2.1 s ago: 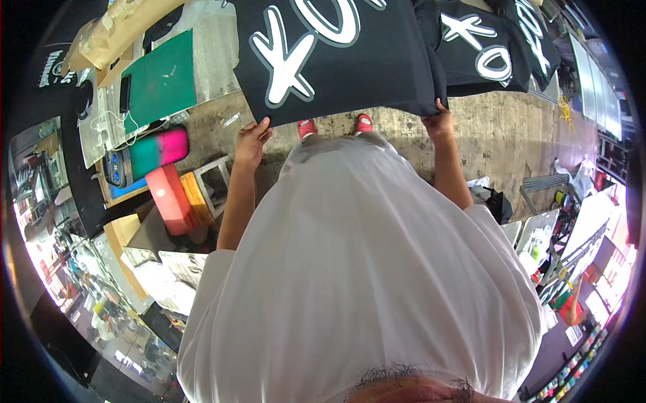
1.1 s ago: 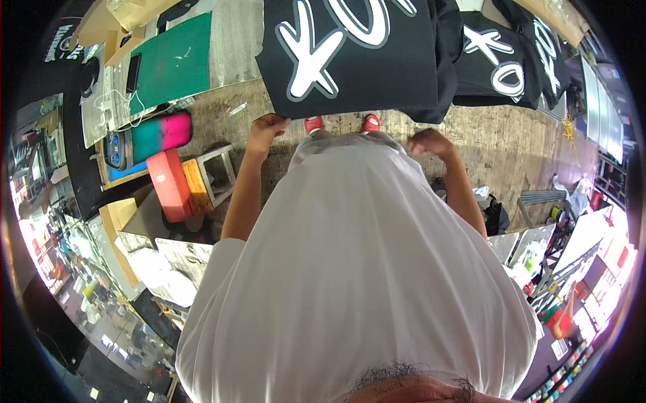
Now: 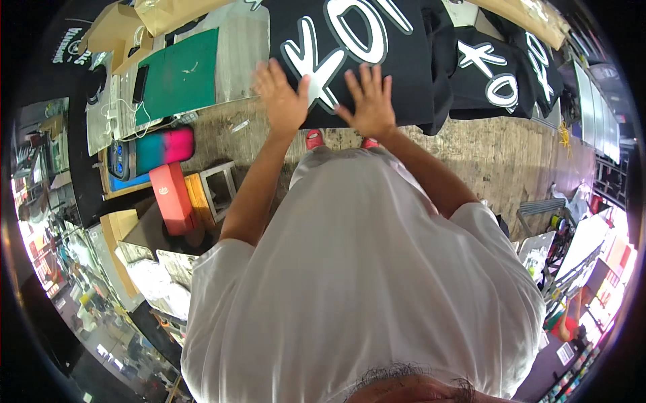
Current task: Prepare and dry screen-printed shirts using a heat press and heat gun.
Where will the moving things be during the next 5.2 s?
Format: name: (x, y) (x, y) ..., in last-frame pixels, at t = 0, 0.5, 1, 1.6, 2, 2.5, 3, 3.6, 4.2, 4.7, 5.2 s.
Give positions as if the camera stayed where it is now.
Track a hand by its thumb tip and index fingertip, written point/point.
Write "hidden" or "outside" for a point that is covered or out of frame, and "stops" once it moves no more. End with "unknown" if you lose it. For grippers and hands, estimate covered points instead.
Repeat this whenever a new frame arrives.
red heat press lid with wrapped handle: hidden outside outside (348, 13) (346, 35) (344, 43) (350, 46) (349, 45) (352, 41) stops
left hand: (311, 78)/(274, 63) (263, 58)/(237, 58) (103, 38)/(94, 36) (453, 112)/(495, 6) (401, 117)/(398, 66) (399, 118)/(397, 68) (390, 113)/(386, 71) (384, 107)/(376, 65) (392, 105)/(385, 68) (387, 102)/(380, 72) (378, 95)/(372, 66)
right hand: (337, 106)/(350, 72) (405, 183)/(391, 152) unknown

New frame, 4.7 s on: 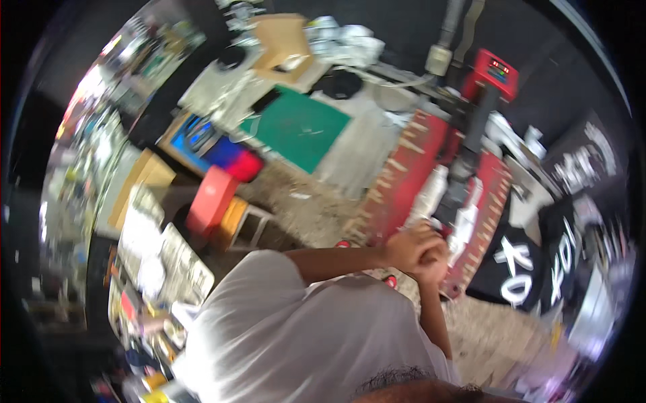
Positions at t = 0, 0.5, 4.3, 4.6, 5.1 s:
red heat press lid with wrapped handle: (436, 199) (452, 211) (446, 217) (446, 217) (445, 206)
right hand: (411, 255)/(419, 251) (411, 245)/(421, 235) unknown

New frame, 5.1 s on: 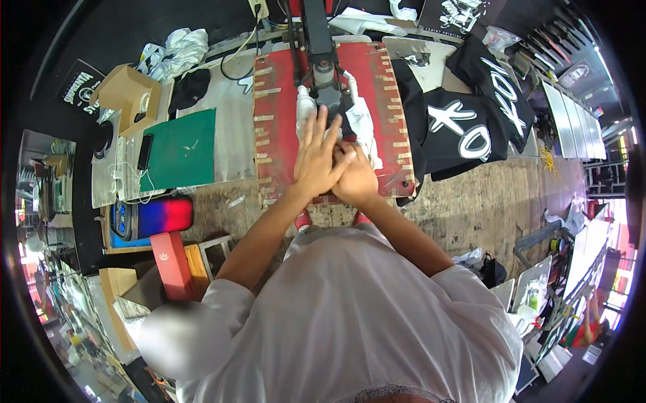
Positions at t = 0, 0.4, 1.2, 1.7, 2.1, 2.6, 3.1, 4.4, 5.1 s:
black shirt with white KOI print: (412, 126) (412, 126) (412, 126) (412, 126) (412, 126) (412, 126) (412, 126) (412, 126) (348, 166)
red heat press lid with wrapped handle: (331, 119) (329, 123) (334, 124) (333, 127) (349, 125) (356, 133) (375, 143) (327, 84) (327, 84)
left hand: (351, 151)/(335, 117) (336, 92)/(296, 83) (333, 88)/(316, 91) (332, 95)/(312, 94) (306, 177)/(306, 178) (290, 213)/(292, 217) (273, 207)/(279, 209) (271, 216)/(272, 221) (272, 210)/(273, 210)
right hand: (328, 171)/(334, 146) (316, 178)/(330, 155) (306, 196)/(331, 181) (306, 199)/(332, 181) (311, 212)/(326, 186) (322, 216)/(324, 184) (322, 223)/(323, 185) (396, 195)/(374, 197) (404, 175)/(394, 172)

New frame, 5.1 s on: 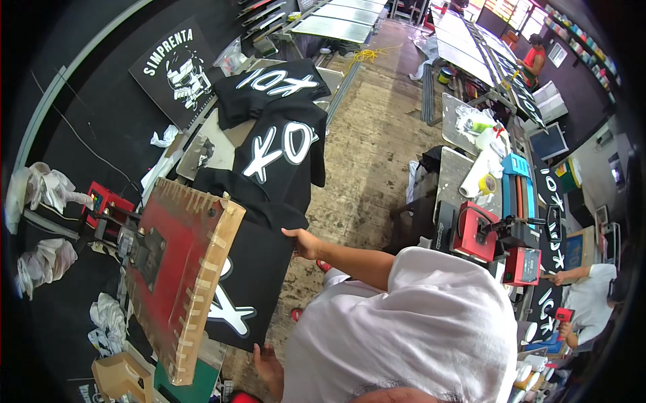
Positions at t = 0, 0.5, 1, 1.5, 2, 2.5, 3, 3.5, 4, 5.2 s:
black shirt with white KOI print: (250, 272) (248, 269) (245, 274) (239, 269) (237, 270) (267, 270) (251, 277) (248, 275) (310, 270) (377, 351)
left hand: (254, 346)/(256, 345) (250, 350)/(254, 345) (264, 360)/(262, 353) (268, 355)/(262, 344) (262, 357)/(257, 347) (296, 358)/(293, 351) (283, 357)/(281, 354) (282, 321)/(282, 318) (268, 306)/(280, 300) (379, 267)/(382, 264)
right hand: (280, 230)/(277, 235) (291, 237)/(287, 237) (304, 238)/(296, 240) (298, 228)/(293, 233) (304, 224)/(293, 226) (369, 259)/(371, 263) (220, 227)/(226, 221) (198, 233)/(193, 228) (363, 242)/(358, 246) outside

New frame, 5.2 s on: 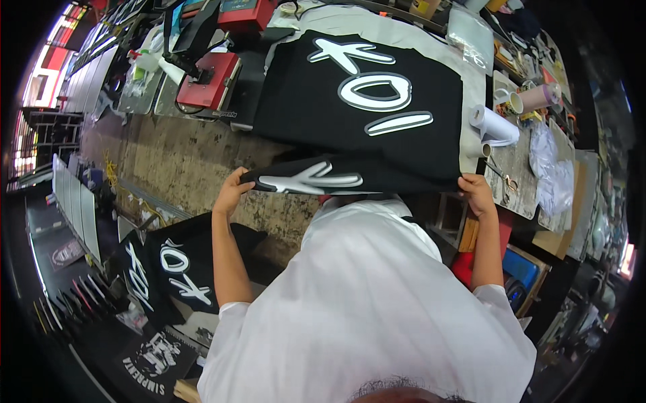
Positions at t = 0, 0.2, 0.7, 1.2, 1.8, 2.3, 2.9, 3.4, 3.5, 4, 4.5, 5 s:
black shirt with white KOI print: (348, 179) (345, 182) (351, 154) (356, 155) (344, 156) (366, 108) (356, 116) (358, 114) (360, 112) (362, 119) (365, 120) (371, 121)
left hand: (253, 184)/(250, 182) (249, 180)/(249, 173) (255, 133)/(259, 125) (262, 144)/(267, 132) (239, 149)/(246, 140) (282, 55)/(277, 57) (273, 86)/(276, 103) (267, 142)/(261, 139) (258, 138)/(257, 139) (259, 139)/(260, 140) (259, 139)/(257, 145) (253, 136)/(251, 143)
right hand: (456, 178)/(461, 188) (477, 186)/(481, 192) (476, 169)/(481, 166) (466, 181)/(462, 172) (484, 196)/(484, 186) (466, 105)/(465, 109) (446, 146)/(453, 151) (446, 182)/(454, 190) (450, 179)/(458, 189) (454, 176)/(451, 182) (432, 197)/(433, 192) (449, 193)/(449, 192)

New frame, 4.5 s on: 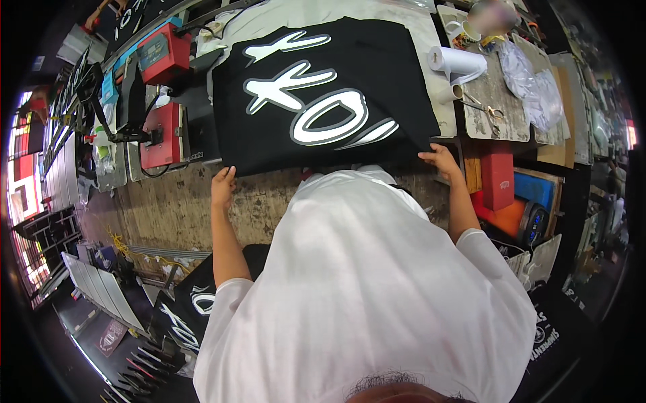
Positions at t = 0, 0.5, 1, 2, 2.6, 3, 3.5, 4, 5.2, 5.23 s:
small white lint roll: (450, 94) (450, 94) (450, 94) (450, 94) (398, 87) (385, 52) (383, 47) (368, 110) (347, 158) (347, 158)
left hand: (233, 166)/(234, 172) (226, 166)/(228, 173) (222, 157)/(222, 164) (251, 91)/(241, 85) (366, 121)/(351, 92) (359, 122)/(344, 93) (359, 121)/(344, 92) (320, 106)/(305, 84) unknown
right hand: (420, 155)/(420, 150) (436, 146)/(436, 145) (432, 108)/(432, 109) (452, 73)/(458, 75) (418, 91)/(412, 90) (403, 47)/(392, 53) (405, 44)/(387, 50) (385, 90)/(375, 102) (348, 152)/(351, 153) (352, 154)/(355, 155)

